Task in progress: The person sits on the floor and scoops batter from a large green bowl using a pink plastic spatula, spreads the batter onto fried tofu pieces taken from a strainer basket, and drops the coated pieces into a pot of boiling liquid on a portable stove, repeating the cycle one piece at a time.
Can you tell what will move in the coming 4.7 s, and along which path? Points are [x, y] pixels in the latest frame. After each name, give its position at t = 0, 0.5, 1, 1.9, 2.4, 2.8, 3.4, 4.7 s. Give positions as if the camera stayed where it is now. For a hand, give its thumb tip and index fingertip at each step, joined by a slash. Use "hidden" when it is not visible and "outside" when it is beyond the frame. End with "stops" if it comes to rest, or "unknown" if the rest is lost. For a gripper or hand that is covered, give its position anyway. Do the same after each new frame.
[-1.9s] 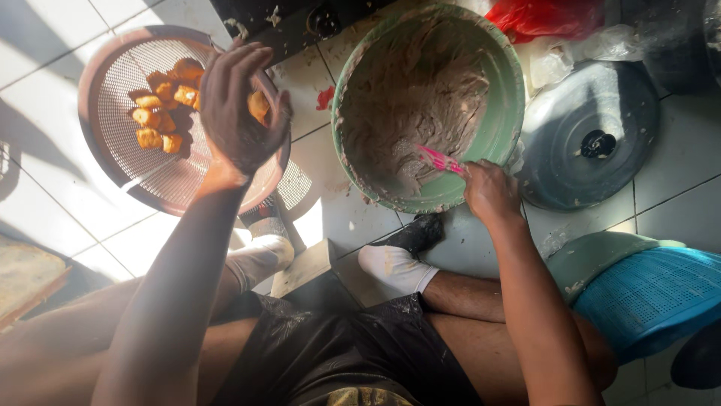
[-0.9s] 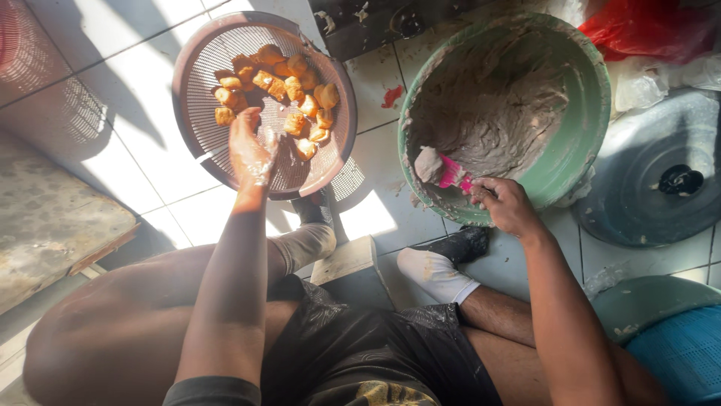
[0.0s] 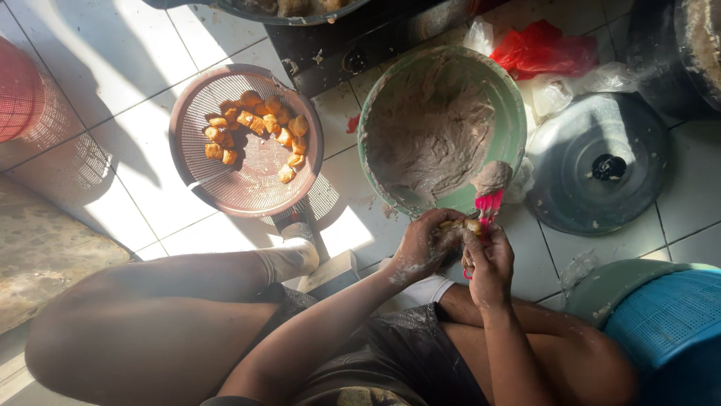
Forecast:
pink plastic spatula: [487, 214] [488, 221] [507, 233] [505, 229] [486, 237] [497, 224] [525, 208] [473, 213]
fried tofu piece: [467, 227] [447, 182] [488, 195] [468, 201] [478, 188] [469, 169] [472, 186] [420, 126]
left hand: [463, 233]/[461, 217] [436, 181]/[435, 180] [479, 221]/[478, 178] [474, 221]/[474, 178] [493, 220]/[472, 167] [474, 196]/[470, 134] [480, 213]/[472, 132] [431, 152]/[425, 76]
right hand: [470, 235]/[472, 233] [495, 236]/[476, 235] [509, 241]/[507, 227] [526, 251]/[529, 235] [490, 256]/[463, 244] [496, 249]/[471, 234] [530, 235]/[534, 220] [472, 237]/[457, 226]

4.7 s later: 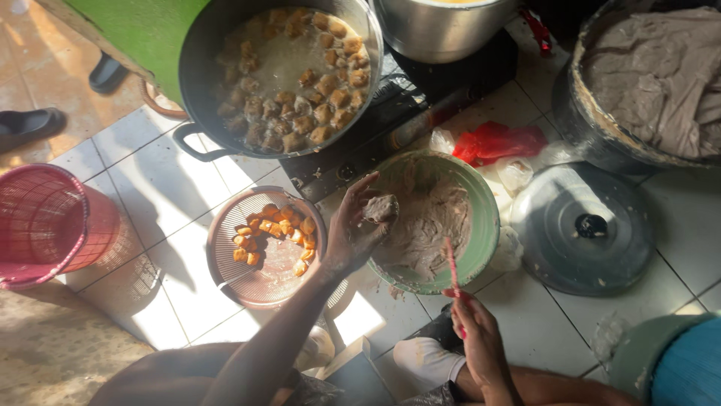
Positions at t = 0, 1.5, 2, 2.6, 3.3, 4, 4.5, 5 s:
pink plastic spatula: [454, 276] [435, 244] [439, 237] [450, 242] [467, 267] [474, 270] [457, 273] [474, 264]
fried tofu piece: hidden hidden hidden hidden [313, 208] [442, 298] [429, 248] [429, 240]
left hand: [392, 226]/[376, 175] [275, 246]/[268, 219] [279, 261]/[271, 239] [293, 243]/[282, 238] [320, 211]/[310, 202] [434, 297]/[438, 291] [422, 252]/[418, 244] [406, 259]/[425, 221]
right hand: [457, 299]/[444, 291] [432, 239]/[429, 236] [438, 232]/[434, 230] [451, 253]/[445, 249] [460, 289]/[456, 288] [456, 295]/[458, 293] [461, 290]/[447, 283] [480, 283]/[478, 274]

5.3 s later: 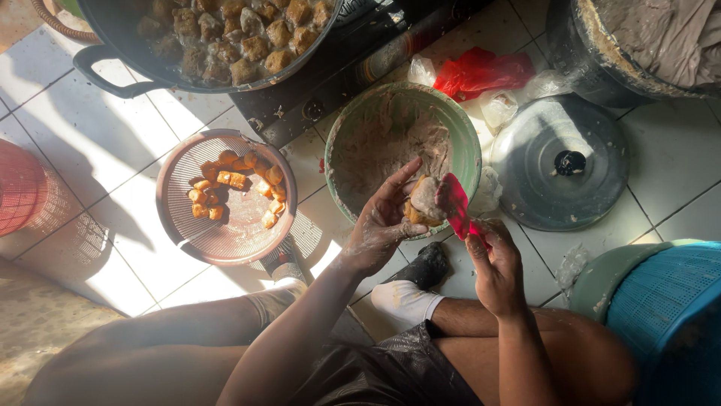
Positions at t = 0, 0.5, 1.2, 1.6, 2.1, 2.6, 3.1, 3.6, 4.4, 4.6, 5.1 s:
pink plastic spatula: [463, 215] [458, 216] [439, 213] [464, 197] [467, 190] [458, 205] [450, 199] [433, 226] [452, 209] [460, 201] [410, 196]
fried tofu piece: [422, 202] [405, 190] [403, 169] [404, 167] [406, 173] [407, 154] [411, 154] [371, 156] hidden hidden hidden
left hand: [423, 231]/[419, 161] [422, 203]/[422, 156] [423, 197]/[391, 127] [397, 180]/[411, 117] [414, 199]/[389, 121] [420, 177]/[383, 102] [430, 180]/[385, 102] [386, 167]/[361, 108] outside [158, 20]/outside [275, 220]/[243, 197]
right hand: [471, 238]/[464, 227] [488, 237]/[490, 219] [459, 240]/[449, 230] [495, 231]/[502, 210] [490, 219]/[480, 208] [481, 241]/[482, 225] [462, 229]/[449, 216] [441, 239]/[421, 247] [451, 214]/[427, 218] [459, 211]/[444, 210] [409, 192]/[403, 192]

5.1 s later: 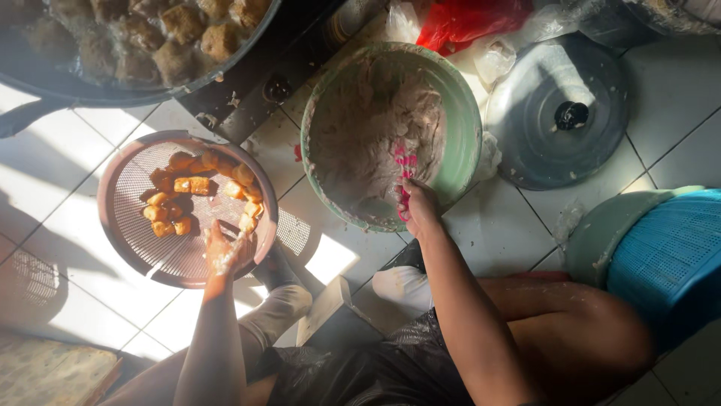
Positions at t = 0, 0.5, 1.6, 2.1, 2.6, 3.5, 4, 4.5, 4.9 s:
pink plastic spatula: [404, 178] [399, 146] [438, 205] [446, 207] [428, 229] [385, 193] [369, 201] [410, 238] [445, 242]
fried tofu piece: [247, 223] [240, 217] [387, 230] [405, 240] [408, 231] [329, 205] [312, 195] [376, 221] [384, 248]
left hand: [255, 224]/[211, 202] [248, 214]/[231, 203] [391, 219]/[386, 221] [391, 233]/[396, 234] [418, 248]/[400, 217] [314, 238]/[320, 198] [309, 224]/[304, 183] [366, 250]/[361, 195] [391, 285]/[373, 206]
right hand: [403, 174]/[395, 174] [398, 134]/[393, 135] [413, 248]/[426, 221] [431, 247]/[432, 231] [442, 257]/[428, 242] [406, 206]/[403, 198] [381, 214]/[382, 229] [433, 258]/[424, 242] [466, 265]/[457, 244]

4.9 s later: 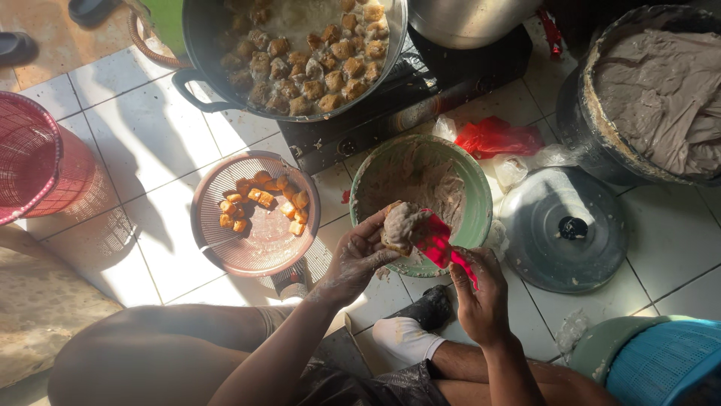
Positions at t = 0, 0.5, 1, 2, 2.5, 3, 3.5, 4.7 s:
pink plastic spatula: [443, 247] [444, 237] [443, 233] [471, 242] [464, 247] [408, 230] [381, 238] [444, 247]
fried tofu piece: [399, 228] [393, 215] [382, 208] [345, 151] hidden hidden hidden hidden
left hand: [397, 255]/[397, 209] [400, 239]/[392, 200] [393, 226]/[380, 185] [361, 162]/[347, 105] [287, 62]/[267, 3] [297, 141]/[297, 111] [254, 190]/[250, 171] [394, 247]/[387, 240]
right hand: [455, 266]/[451, 253] [467, 260]/[462, 247] [462, 257]/[454, 247] [475, 266]/[461, 263] [465, 265]/[451, 267] [421, 242]/[422, 234] [393, 250]/[393, 245] [444, 263]/[432, 268]

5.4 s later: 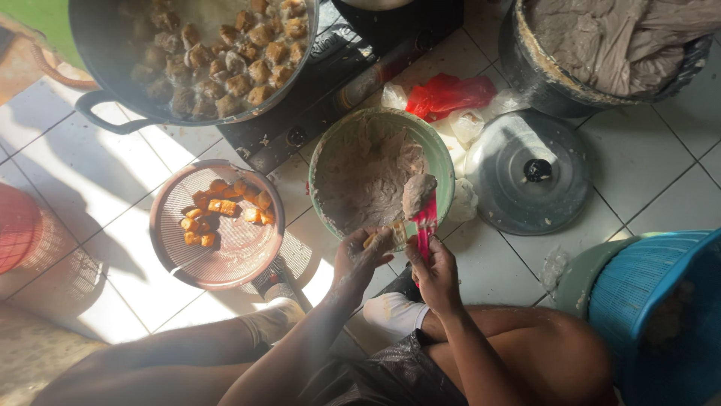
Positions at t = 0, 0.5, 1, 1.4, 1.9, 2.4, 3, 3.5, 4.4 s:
pink plastic spatula: [424, 223] [413, 229] [427, 230] [406, 233] [434, 226] [417, 204] [558, 98] [572, 49] [569, 22]
fried tofu piece: [385, 237] [391, 221] [385, 217] [371, 215] [269, 141] hidden hidden hidden hidden
left hand: [384, 231]/[388, 234] [393, 227]/[390, 201] [383, 247]/[387, 201] [379, 234]/[374, 201] [287, 150]/[265, 129] [172, 148]/[153, 138] [234, 208]/[175, 199] [194, 205]/[177, 210] [193, 225]/[183, 224]
right hand: [411, 247]/[407, 246] [417, 252]/[409, 240] [434, 248]/[431, 238] [423, 256]/[413, 247] [438, 245]/[422, 244] [420, 227]/[421, 218] [549, 115]/[544, 115] [571, 50]/[573, 59] [575, 28]/[567, 31]

